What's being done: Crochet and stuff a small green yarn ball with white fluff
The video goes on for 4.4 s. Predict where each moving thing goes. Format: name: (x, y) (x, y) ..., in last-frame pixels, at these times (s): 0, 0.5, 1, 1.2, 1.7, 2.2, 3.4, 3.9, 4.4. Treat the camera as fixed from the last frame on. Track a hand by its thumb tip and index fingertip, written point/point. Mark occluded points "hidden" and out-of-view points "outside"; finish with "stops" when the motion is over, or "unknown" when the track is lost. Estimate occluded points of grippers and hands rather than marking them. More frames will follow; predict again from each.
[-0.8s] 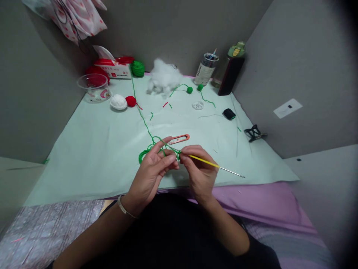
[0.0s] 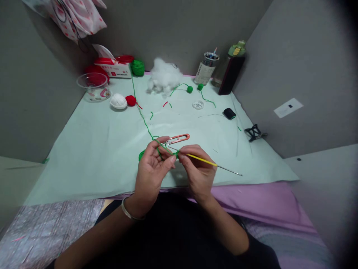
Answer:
yellow-handled crochet hook: (205, 161) (203, 161) (205, 161) (205, 161) (203, 159) (201, 161) (205, 160) (209, 160) (214, 155)
left hand: (177, 155)/(170, 139) (173, 159)/(173, 136) (176, 159)/(167, 133) (176, 156)/(169, 132) (176, 153)/(168, 136) (175, 153)/(171, 138) (178, 156)/(165, 132) (178, 157)/(163, 131) (174, 153)/(175, 138)
right hand: (179, 154)/(180, 153) (178, 154)/(178, 154) (179, 153)/(180, 153) (179, 154)/(180, 153) (177, 153)/(179, 152) (176, 155)/(178, 154) (182, 154)/(178, 152) (185, 154)/(177, 151) (197, 151)/(190, 151)

